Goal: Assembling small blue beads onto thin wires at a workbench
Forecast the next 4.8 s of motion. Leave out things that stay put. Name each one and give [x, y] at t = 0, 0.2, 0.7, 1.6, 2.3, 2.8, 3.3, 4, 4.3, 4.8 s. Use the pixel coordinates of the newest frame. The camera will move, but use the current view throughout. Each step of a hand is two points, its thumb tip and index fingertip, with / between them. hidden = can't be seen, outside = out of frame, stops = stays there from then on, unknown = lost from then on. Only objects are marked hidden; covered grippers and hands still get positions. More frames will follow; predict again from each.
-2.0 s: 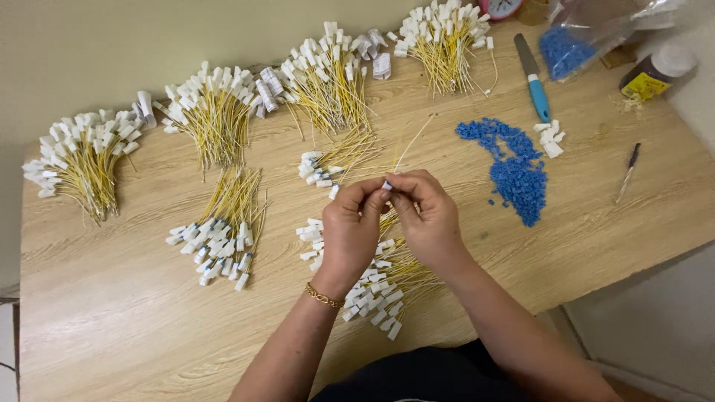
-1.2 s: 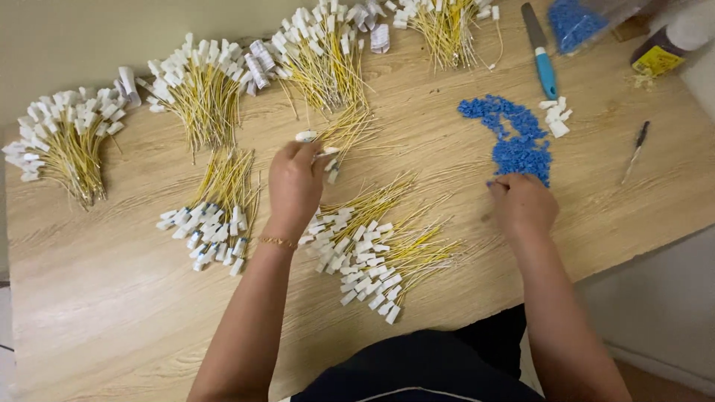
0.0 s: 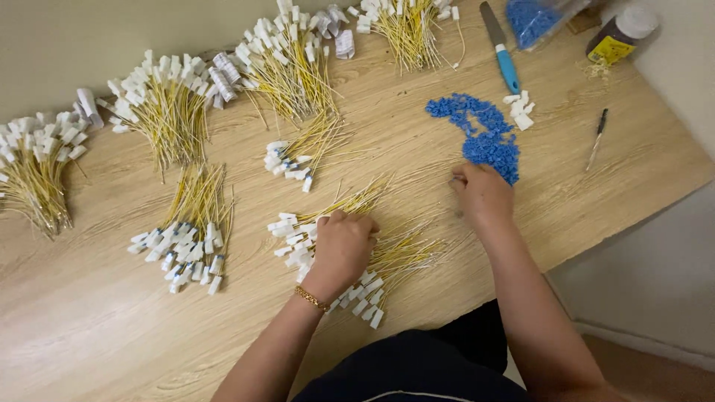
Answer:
yellow wire with white connector: hidden [374, 234] [355, 197] [352, 170] [368, 177] [366, 184] [358, 183] [357, 184] [362, 179] [356, 181]
left hand: [371, 241]/[374, 234] [371, 244]/[374, 234] [355, 209]/[361, 192] [341, 167]/[347, 170] [364, 180]/[360, 173] [358, 182]/[357, 177] [348, 178]/[353, 176] [346, 182]/[349, 177] [355, 182]/[353, 174] [348, 184]/[347, 179]
right hand: [454, 184]/[454, 175] [452, 178]/[454, 176] [402, 178]/[401, 180] [356, 182]/[358, 169] [376, 176]/[368, 171] [373, 187]/[369, 179] [365, 190]/[360, 179] [362, 189]/[360, 179] [367, 182]/[365, 173] [358, 199]/[358, 180]

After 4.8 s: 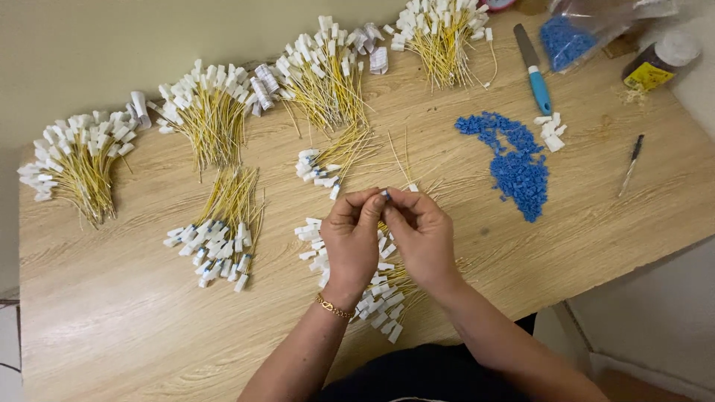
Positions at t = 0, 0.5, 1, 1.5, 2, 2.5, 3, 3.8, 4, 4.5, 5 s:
small bunch of yellow wires with white and blue connectors: [334, 159] [334, 159] [326, 169] [318, 168] [324, 170] [435, 90] outside [658, 122] [676, 121] [677, 135] [671, 128]
yellow wire with white connector: [384, 193] [361, 178] [308, 155] hidden hidden hidden hidden hidden hidden hidden hidden
left hand: [376, 196]/[375, 191] [362, 176]/[360, 174] [310, 167]/[305, 159] [297, 167]/[287, 145] [300, 170]/[290, 150] [279, 161]/[272, 155] [260, 200]/[254, 186] [280, 200]/[275, 188] [285, 200]/[277, 187] [286, 205]/[279, 191] [288, 206]/[280, 192]
right hand: [386, 211]/[386, 193] [379, 197]/[375, 176] [349, 182]/[325, 149] [339, 162]/[343, 163] [329, 161]/[335, 168] [430, 109]/[415, 91] [688, 145]/[696, 164] [632, 139]/[641, 147] [647, 143]/[651, 148] [664, 166]/[658, 147] [638, 150]/[655, 142]

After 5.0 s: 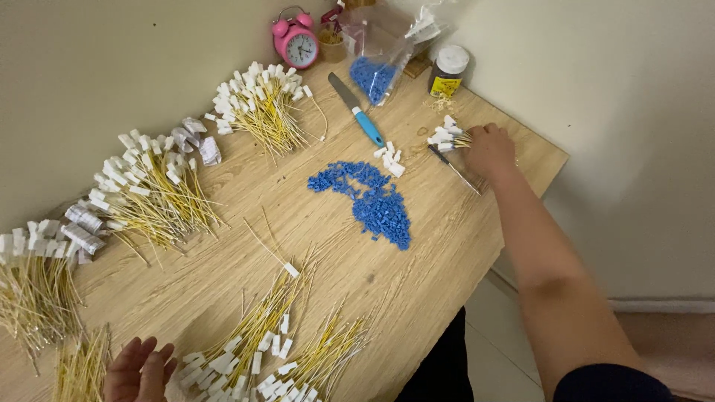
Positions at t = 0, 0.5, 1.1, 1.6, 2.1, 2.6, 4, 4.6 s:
small bunch of yellow wires with white and blue connectors: [460, 137] [459, 140] [429, 166] stops
yellow wire with white connector: [292, 270] [292, 270] [292, 270] [292, 270] [278, 280] [228, 345] [221, 340] [223, 341]
left hand: [153, 355]/[138, 342] [143, 363]/[131, 353] [148, 360]/[137, 347] [211, 313]/[205, 299] [231, 334]/[233, 323] [229, 341]/[246, 324] [239, 335]/[235, 317] [230, 346]/[225, 329]
right hand: [463, 146]/[472, 133] [473, 133]/[470, 129] [467, 111]/[472, 114] [429, 171]/[427, 165] [284, 279]/[303, 271] [244, 344]/[236, 341] [226, 336]/[223, 330] [232, 345]/[222, 337]

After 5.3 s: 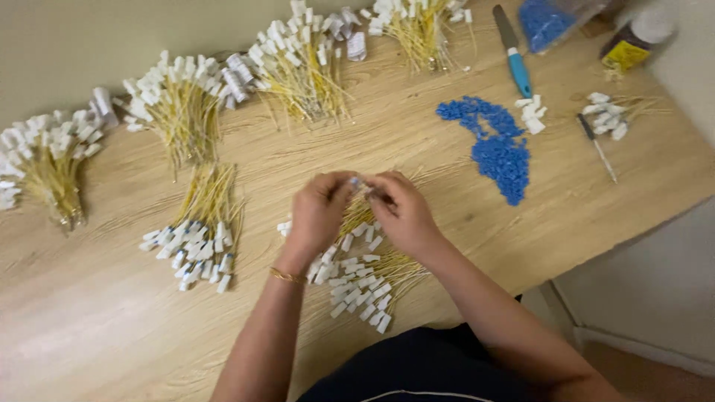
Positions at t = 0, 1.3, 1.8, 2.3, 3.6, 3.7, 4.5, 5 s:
yellow wire with white connector: [356, 183] [308, 181] stops
yellow wire with white connector: hidden hidden hidden [335, 231] [348, 196] [352, 200] [355, 198] [350, 197]
left hand: [355, 193]/[358, 183] [332, 214]/[335, 209] [323, 227]/[324, 219] [335, 231]/[335, 224] [345, 201]/[352, 187] [346, 201]/[359, 188] [355, 207]/[362, 187] [347, 204]/[353, 184]
right hand: [372, 201]/[367, 183] [445, 128]/[436, 124] [404, 152]/[410, 149] [380, 180]/[379, 176] [365, 192]/[362, 191] [361, 194]/[359, 190] [368, 191]/[367, 186] [361, 206]/[352, 189]

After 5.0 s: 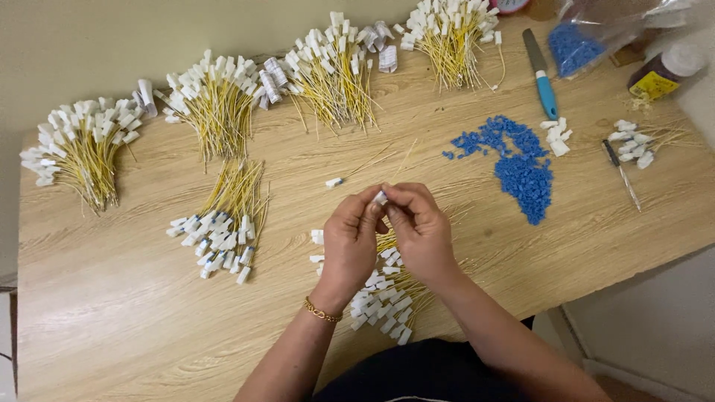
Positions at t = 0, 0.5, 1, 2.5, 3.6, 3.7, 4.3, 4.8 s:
yellow wire with white connector: [381, 198] [338, 178] [336, 193] stops
yellow wire with white connector: hidden hidden hidden hidden [401, 208] [399, 204] [394, 203] [384, 202]
left hand: [375, 205]/[383, 186] [336, 179]/[336, 170] [372, 228]/[374, 219] [409, 237]/[406, 240] [399, 215]/[396, 201] [389, 209]/[392, 196] [388, 210]/[390, 196] [372, 204]/[376, 191]
right hand: [389, 208]/[382, 191] [447, 167]/[447, 158] [440, 153]/[448, 153] [437, 196]/[436, 189] [425, 206]/[421, 200] [417, 204]/[415, 199] [400, 199]/[399, 192] [393, 212]/[389, 192]

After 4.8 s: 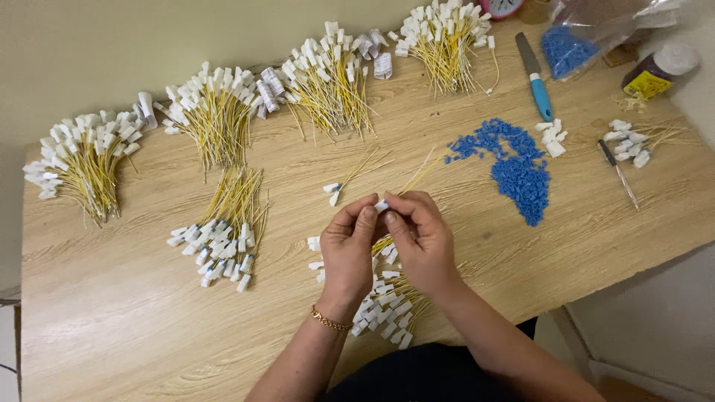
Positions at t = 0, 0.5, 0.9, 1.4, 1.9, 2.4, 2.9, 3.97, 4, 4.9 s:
yellow wire with white connector: [381, 207] [345, 182] [328, 189] [324, 194] [324, 194] [324, 194] [324, 194] [324, 194] [324, 194] hidden
yellow wire with white connector: hidden hidden hidden hidden hidden hidden [399, 238] [385, 215] [384, 215] [328, 194]
left hand: [369, 208]/[374, 196] [341, 184]/[341, 175] [328, 197]/[327, 183] [364, 232]/[367, 225] [396, 259]/[388, 255] [410, 263]/[403, 260] [399, 244]/[401, 236] [377, 221]/[380, 206] [376, 221]/[379, 207] [323, 197]/[326, 188]
right hand: [390, 215]/[385, 196] [433, 179]/[432, 163] [457, 162]/[459, 157] [452, 161]/[454, 153] [455, 165]/[460, 162] [457, 182]/[459, 172] [425, 207]/[429, 202] [393, 220]/[388, 204] [394, 220]/[388, 204] [452, 164]/[457, 158]

